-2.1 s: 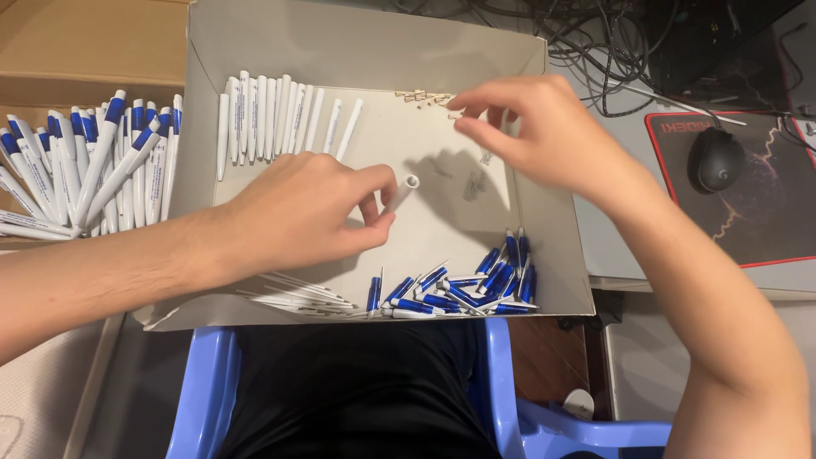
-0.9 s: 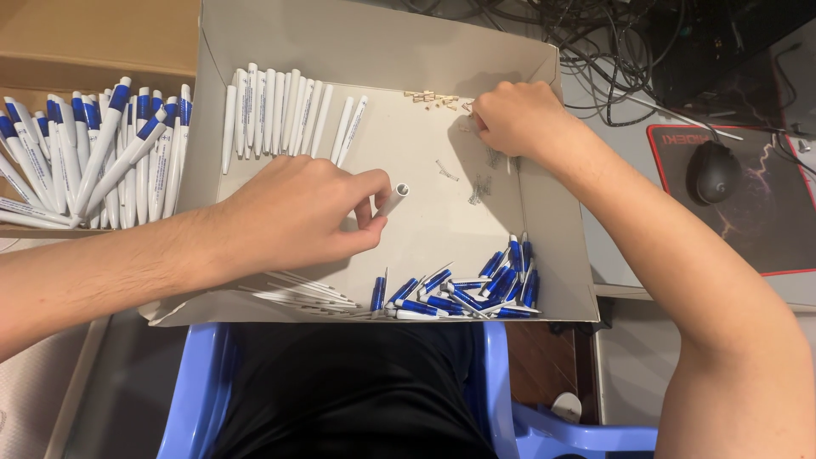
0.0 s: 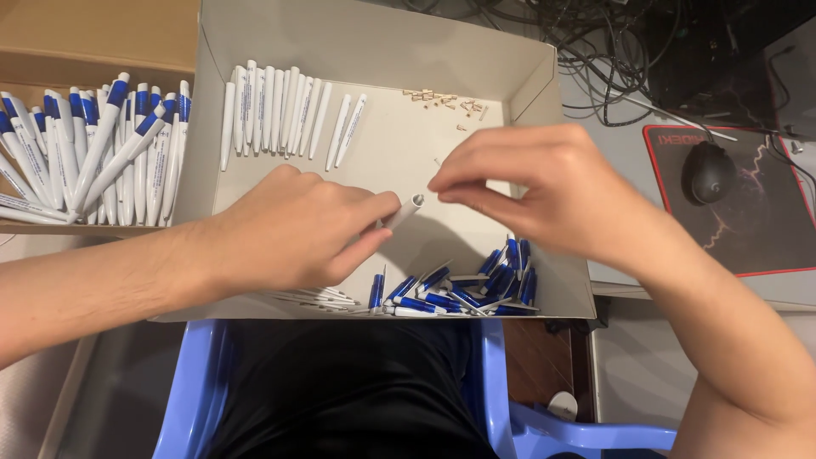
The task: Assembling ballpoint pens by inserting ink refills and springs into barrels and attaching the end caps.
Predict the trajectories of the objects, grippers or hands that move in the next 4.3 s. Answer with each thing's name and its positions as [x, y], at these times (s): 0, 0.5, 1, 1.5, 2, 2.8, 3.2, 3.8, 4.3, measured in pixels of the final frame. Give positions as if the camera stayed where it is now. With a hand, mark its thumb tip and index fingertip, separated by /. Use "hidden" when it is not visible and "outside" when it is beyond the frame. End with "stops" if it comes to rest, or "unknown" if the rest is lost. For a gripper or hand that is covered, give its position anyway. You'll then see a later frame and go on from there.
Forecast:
white pen barrel: [393, 219] [384, 248] [376, 239] [376, 237] [376, 238] [367, 230] [367, 232] [368, 233] [373, 236]
small brass pen insert: [432, 190] [420, 231] [429, 224] [426, 220] [420, 221] [405, 203] [404, 204] [408, 201] [417, 204]
blue pen end cap with white clip: hidden hidden hidden hidden hidden hidden [432, 274] [451, 160] [471, 175]
left hand: [383, 232]/[368, 227] [374, 265]/[358, 257] [355, 252]/[371, 238] [353, 245]/[370, 232] [357, 244]/[368, 237] [353, 241]/[359, 232] [355, 245]/[357, 230] [357, 244]/[357, 233] [360, 247]/[362, 236]
right hand: [440, 201]/[435, 195] [434, 239]/[420, 226] [446, 235]/[440, 228] [435, 224]/[433, 219] [424, 230]/[425, 220] [444, 235]/[435, 229] [448, 277]/[451, 266] [469, 180]/[439, 145] [456, 190]/[466, 164]

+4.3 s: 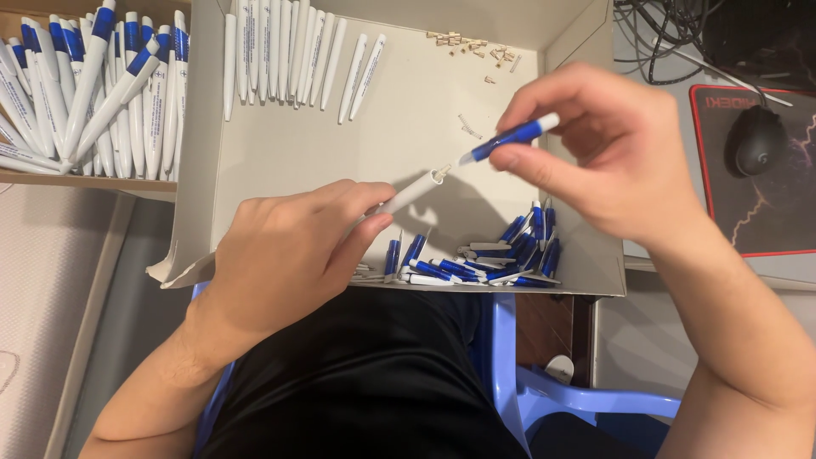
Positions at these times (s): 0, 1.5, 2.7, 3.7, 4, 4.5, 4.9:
blue pen end cap with white clip: [513, 138] [494, 196] [481, 197] [484, 193] [480, 192] [475, 198] [477, 198]
left hand: [381, 215]/[383, 202] [379, 213]/[380, 205] [371, 215]/[377, 210] [372, 203]/[373, 198] [364, 201]/[371, 196] stops
right hand: [494, 154]/[508, 124] [482, 215]/[484, 192] [486, 210]/[466, 189] [492, 206]/[473, 200] [497, 208]/[490, 184] [501, 192]/[490, 224] [489, 216]/[484, 198]

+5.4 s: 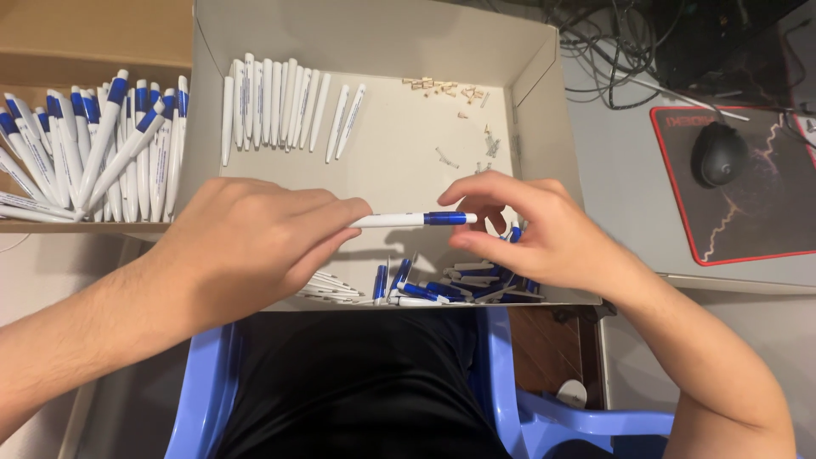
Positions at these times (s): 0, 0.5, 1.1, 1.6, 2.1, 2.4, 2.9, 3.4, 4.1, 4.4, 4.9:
white pen barrel: [371, 221] [371, 223] [375, 221] [372, 224] [371, 226] [371, 227] [373, 231] [376, 223] [377, 220] [379, 223] [52, 66]
blue pen end cap with white clip: [446, 218] [445, 218] [449, 219] [443, 223] [442, 224] [443, 225] [443, 228] [447, 224] [450, 218] [455, 222] [64, 5]
left hand: [343, 231]/[353, 221] [343, 232]/[350, 221] [349, 231]/[356, 221] [346, 230]/[351, 225] [347, 233]/[355, 222] [346, 233]/[356, 223] [348, 238]/[359, 226] [348, 236]/[368, 214] [363, 230]/[362, 220] [364, 231]/[359, 222] [61, 100]/[49, 90]
right hand: [454, 239]/[445, 206] [456, 236]/[446, 213] [457, 239]/[447, 210] [463, 219]/[457, 238] [456, 230]/[448, 224] [461, 225]/[444, 231] [464, 220]/[461, 245] [456, 229]/[452, 224] [464, 207]/[475, 248] [468, 201]/[487, 257] [499, 196]/[482, 208]

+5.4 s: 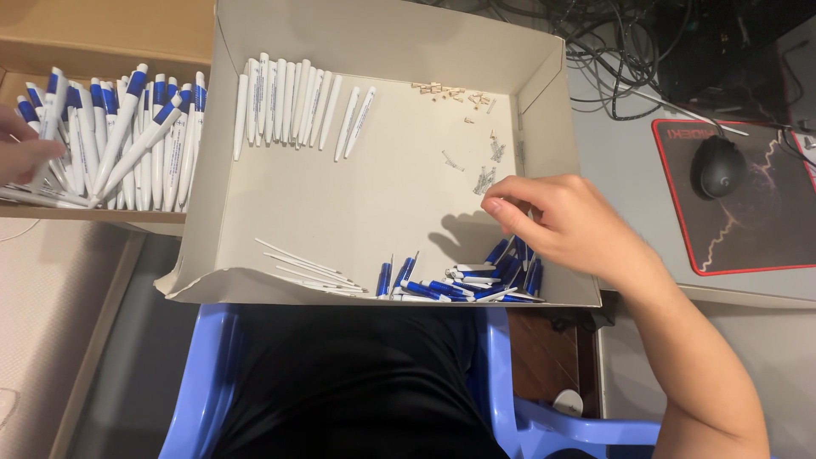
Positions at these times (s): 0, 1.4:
white pen barrel: [48, 134] [67, 145]
blue pen end cap with white clip: [55, 84] [64, 100]
left hand: [65, 149]/[43, 158] [271, 250]/[271, 261]

